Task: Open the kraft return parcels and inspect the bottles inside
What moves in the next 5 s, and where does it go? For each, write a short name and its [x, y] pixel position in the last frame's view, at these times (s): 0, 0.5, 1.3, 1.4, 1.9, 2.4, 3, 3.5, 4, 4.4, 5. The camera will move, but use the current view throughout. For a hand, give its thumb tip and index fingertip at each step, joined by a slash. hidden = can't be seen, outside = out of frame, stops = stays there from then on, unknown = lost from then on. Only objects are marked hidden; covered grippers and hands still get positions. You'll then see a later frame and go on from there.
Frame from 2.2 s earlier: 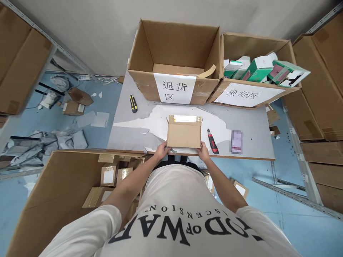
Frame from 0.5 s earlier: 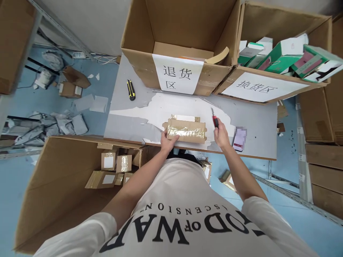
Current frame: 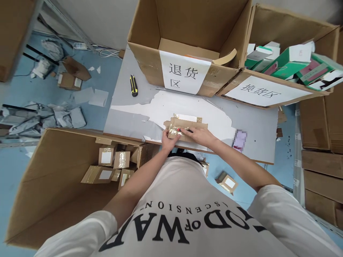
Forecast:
taped kraft box with side tabs: [186, 129] [188, 130] [185, 130] [185, 130] [186, 134] [203, 165] [207, 190] [200, 172] [200, 175] stops
red and black utility knife: [187, 131] [219, 138] [218, 134] [218, 134] [219, 138] stops
crumpled white paper scraps: hidden hidden hidden hidden hidden [189, 137] [189, 137] [189, 137] [195, 147] [193, 188] hidden
left hand: [179, 135]/[170, 130] [179, 135]/[171, 131] [179, 136]/[171, 131] [178, 137]/[170, 132] [175, 144]/[174, 133] [192, 170]/[198, 155] [205, 190]/[211, 181] [201, 184]/[209, 169] [197, 150]/[200, 143] [203, 185]/[209, 180] [200, 147]/[201, 138]
right hand: [192, 135]/[181, 130] [229, 142]/[212, 135] [220, 139]/[220, 136] [221, 139]/[223, 134] [200, 152]/[198, 143] [207, 194]/[209, 187] [202, 210]/[203, 205] [203, 200]/[213, 198] [198, 155]/[207, 153] [206, 191]/[213, 189] [218, 161]/[225, 155]

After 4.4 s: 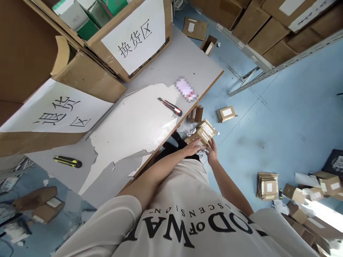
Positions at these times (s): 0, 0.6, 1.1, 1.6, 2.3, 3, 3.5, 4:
left hand: [200, 147]/[201, 138] [158, 136]/[154, 127] [134, 161]/[136, 157] [118, 172]/[112, 169] [126, 253]/outside outside [165, 193]/[168, 192] [166, 177]/[166, 178]
right hand: [206, 147]/[210, 138] [185, 124]/[185, 113] [184, 99]/[186, 92] [155, 97]/[155, 82] [99, 187]/[83, 177] [117, 236]/[111, 230] [147, 175]/[144, 174] [154, 169]/[150, 169]

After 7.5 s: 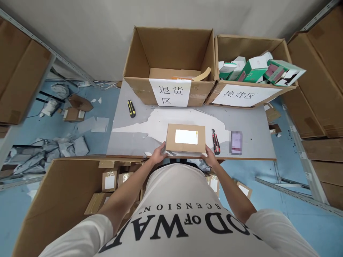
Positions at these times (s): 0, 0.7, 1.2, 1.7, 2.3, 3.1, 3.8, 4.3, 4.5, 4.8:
left hand: [169, 153]/[168, 142] [169, 138]/[167, 146] [170, 135]/[168, 142] [170, 152]/[169, 146] [169, 137]/[168, 143] [168, 149]/[168, 142] [170, 137]/[168, 144] [171, 132]/[169, 138] [168, 132]/[168, 138] unknown

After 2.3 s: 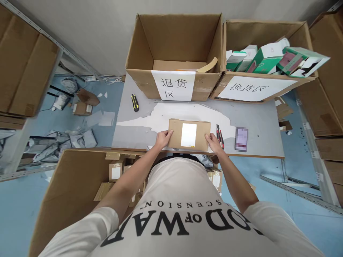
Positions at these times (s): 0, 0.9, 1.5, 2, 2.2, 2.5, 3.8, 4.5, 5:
left hand: [172, 131]/[171, 137] [170, 143]/[171, 136] [172, 132]/[170, 138] [174, 126]/[171, 132] [171, 126]/[171, 133] unknown
right hand: [206, 135]/[206, 137] [205, 145]/[208, 136] [207, 134]/[209, 134] [206, 128]/[208, 134] [208, 129]/[207, 133] [205, 143]/[207, 133] [202, 147]/[203, 138] [206, 130]/[207, 137] [218, 133]/[221, 133]

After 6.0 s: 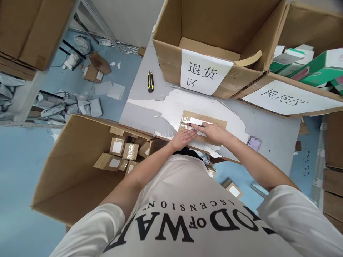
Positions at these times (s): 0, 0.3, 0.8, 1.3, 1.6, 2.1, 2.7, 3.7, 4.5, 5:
red and black utility knife: [196, 126] [197, 127] [234, 138] [248, 147] [241, 146] [243, 144] [243, 149] [237, 150] [232, 103] [244, 126]
left hand: [189, 138]/[198, 135] [190, 138]/[197, 135] [189, 138]/[197, 135] [194, 141]/[198, 134] [196, 142]/[200, 117] [196, 141]/[199, 117] [195, 140]/[199, 118] [188, 111]/[187, 109] [190, 138]/[185, 136] [188, 125]/[184, 123]
right hand: [206, 130]/[192, 124] [209, 131]/[194, 125] [244, 143]/[226, 134] [244, 154]/[244, 141] [229, 150]/[233, 140] [229, 149]/[233, 139] [233, 157]/[232, 145] [226, 148]/[224, 146] [223, 105]/[224, 106] [231, 130]/[230, 129]

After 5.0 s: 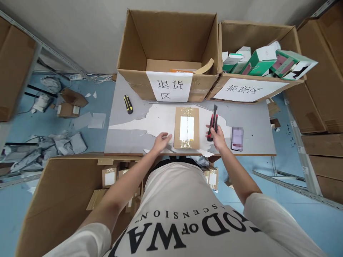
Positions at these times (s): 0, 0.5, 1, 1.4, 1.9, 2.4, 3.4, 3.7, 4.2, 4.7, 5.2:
red and black utility knife: [213, 124] [206, 147] [218, 127] [213, 123] [215, 142] [217, 140] [228, 147] [217, 138] [212, 135] [209, 138] [209, 138]
left hand: [172, 134]/[169, 134] [179, 109]/[179, 108] [166, 126]/[164, 125] [165, 138]/[162, 135] [182, 146]/[180, 121] [183, 145]/[180, 122] [183, 144]/[180, 122] [183, 139]/[180, 125] [181, 149]/[179, 136] [183, 153]/[180, 136] [182, 153]/[180, 136]
right hand: [210, 128]/[210, 127] [198, 150]/[198, 146] [215, 127]/[214, 127] [210, 123]/[211, 122] [211, 144]/[214, 134] [216, 148]/[214, 135] [227, 152]/[230, 142] [218, 142]/[221, 134] [213, 143]/[215, 135] [181, 131]/[179, 120] [185, 110]/[189, 109]

